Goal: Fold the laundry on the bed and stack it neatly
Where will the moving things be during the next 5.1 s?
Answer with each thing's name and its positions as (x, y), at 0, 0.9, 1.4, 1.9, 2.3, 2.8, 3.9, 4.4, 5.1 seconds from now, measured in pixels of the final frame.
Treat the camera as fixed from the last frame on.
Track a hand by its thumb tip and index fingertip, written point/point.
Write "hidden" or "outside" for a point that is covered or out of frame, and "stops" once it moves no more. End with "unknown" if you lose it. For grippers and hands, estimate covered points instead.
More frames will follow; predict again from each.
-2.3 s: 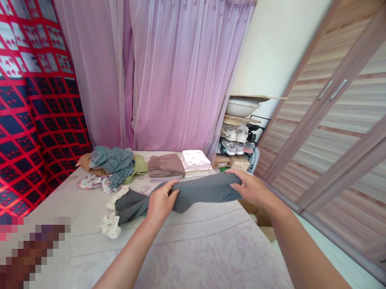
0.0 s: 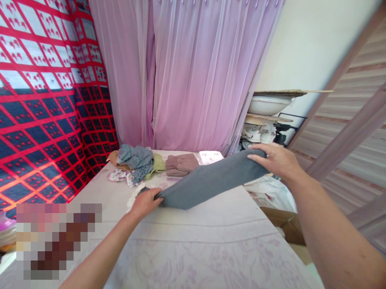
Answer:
gray pants with cream ruffled cuffs: (194, 186) (183, 203) (183, 205) (181, 206) (182, 207) (182, 210) stops
left hand: (160, 198)/(163, 198) (142, 208)/(154, 201) (185, 231)/(193, 219) (195, 238)/(204, 231) (185, 234)/(194, 216) (140, 208)/(135, 194) (125, 200)/(121, 199) (118, 207)/(116, 199) (162, 212)/(157, 197)
right hand: (248, 156)/(247, 151) (244, 220)/(236, 213) (219, 214)/(215, 202) (214, 204)/(213, 193) (209, 206)/(210, 197) (196, 211)/(197, 202) (197, 212)/(198, 204) (198, 213)/(198, 204) (193, 217)/(194, 203)

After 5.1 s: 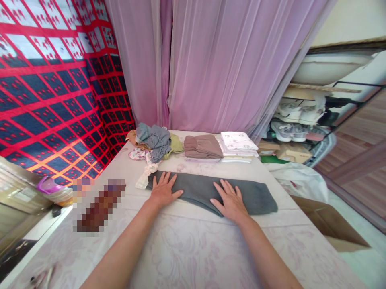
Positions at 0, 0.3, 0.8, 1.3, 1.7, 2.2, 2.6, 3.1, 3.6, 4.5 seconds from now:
left hand: (182, 190)/(176, 176) (177, 193)/(178, 192) (176, 193)/(177, 196) (177, 191)/(176, 194) (171, 188)/(169, 179) (180, 184)/(177, 175) (190, 190)/(185, 177) (189, 189)/(184, 178) (187, 195)/(189, 186) (229, 209)/(222, 210)
right hand: (213, 198)/(214, 184) (207, 204)/(205, 203) (208, 205)/(206, 207) (207, 206)/(205, 208) (207, 191)/(204, 185) (192, 195)/(193, 182) (235, 190)/(236, 181) (254, 195)/(248, 189) (270, 203)/(270, 207) (268, 198)/(273, 198)

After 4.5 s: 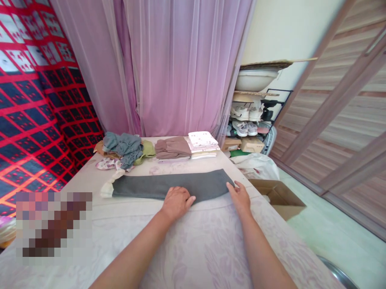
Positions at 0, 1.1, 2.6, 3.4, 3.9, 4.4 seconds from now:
gray pants with cream ruffled cuffs: (172, 184) (163, 185) (154, 185) stops
left hand: (195, 198)/(191, 201) (182, 193)/(181, 183) (169, 194)/(170, 184) (168, 197)/(172, 186) (166, 191)/(167, 187) (156, 187)/(157, 182)
right hand: (228, 183)/(234, 183) (195, 176)/(203, 167) (183, 185)/(182, 178) (174, 181)/(174, 175) (194, 183)/(193, 176) (193, 199)/(194, 188)

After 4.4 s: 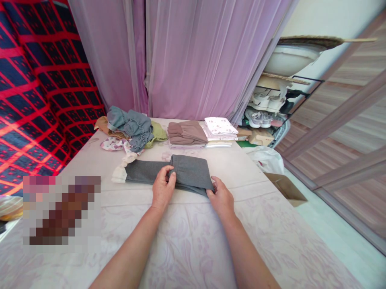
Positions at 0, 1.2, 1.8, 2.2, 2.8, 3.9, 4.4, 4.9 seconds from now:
gray pants with cream ruffled cuffs: (169, 173) (188, 174) (188, 171) stops
left hand: (173, 174)/(173, 169) (185, 187)/(188, 181) (199, 186)/(206, 182) (201, 188)/(205, 179) (204, 186)/(202, 179) (199, 192)/(206, 185) (201, 187)/(203, 180) (194, 183)/(201, 182)
right hand: (210, 189)/(210, 177) (224, 186)/(225, 191) (212, 192)/(210, 182) (210, 185)/(212, 176) (211, 183)/(212, 182) (225, 188)/(220, 186) (211, 186)/(208, 180) (217, 186)/(207, 182)

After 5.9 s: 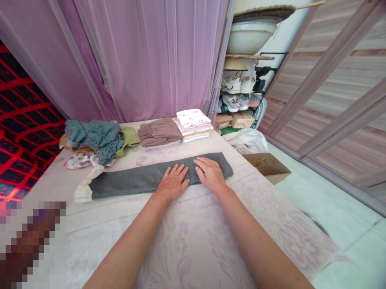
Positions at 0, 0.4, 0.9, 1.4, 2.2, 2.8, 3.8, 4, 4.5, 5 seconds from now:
gray pants with cream ruffled cuffs: (159, 175) (160, 175) (158, 174) (159, 174) (158, 175) (159, 175) (156, 176) (158, 175) (150, 177) (140, 179)
left hand: (188, 180)/(187, 169) (188, 180)/(188, 169) (191, 184)/(188, 168) (189, 184)/(189, 168) (187, 185)/(194, 174) (200, 177)/(198, 165) (201, 177)/(191, 162) unknown
right hand: (198, 168)/(193, 161) (213, 160)/(212, 157) (222, 169)/(222, 159) (221, 168)/(220, 163) (214, 178)/(207, 178) (213, 174)/(206, 173) (221, 165)/(229, 169) (222, 166)/(227, 172) (191, 157)/(197, 150) (175, 170)/(176, 163)

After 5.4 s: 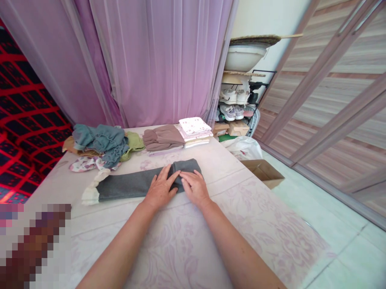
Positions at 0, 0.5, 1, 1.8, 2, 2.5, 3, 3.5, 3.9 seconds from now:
left hand: (175, 188)/(179, 172) (179, 178)/(179, 173) (179, 169)/(181, 162) (173, 182)/(181, 174) (176, 177)/(180, 171) (173, 190)/(177, 180) (176, 184)/(178, 178) (177, 176)/(183, 169) (173, 189)/(177, 180)
right hand: (185, 179)/(179, 174) (195, 182)/(198, 168) (198, 182)/(199, 169) (196, 183)/(193, 173) (196, 183)/(194, 171) (199, 185)/(192, 174) (194, 183)/(190, 176) (196, 181)/(192, 176) (197, 183)/(190, 180)

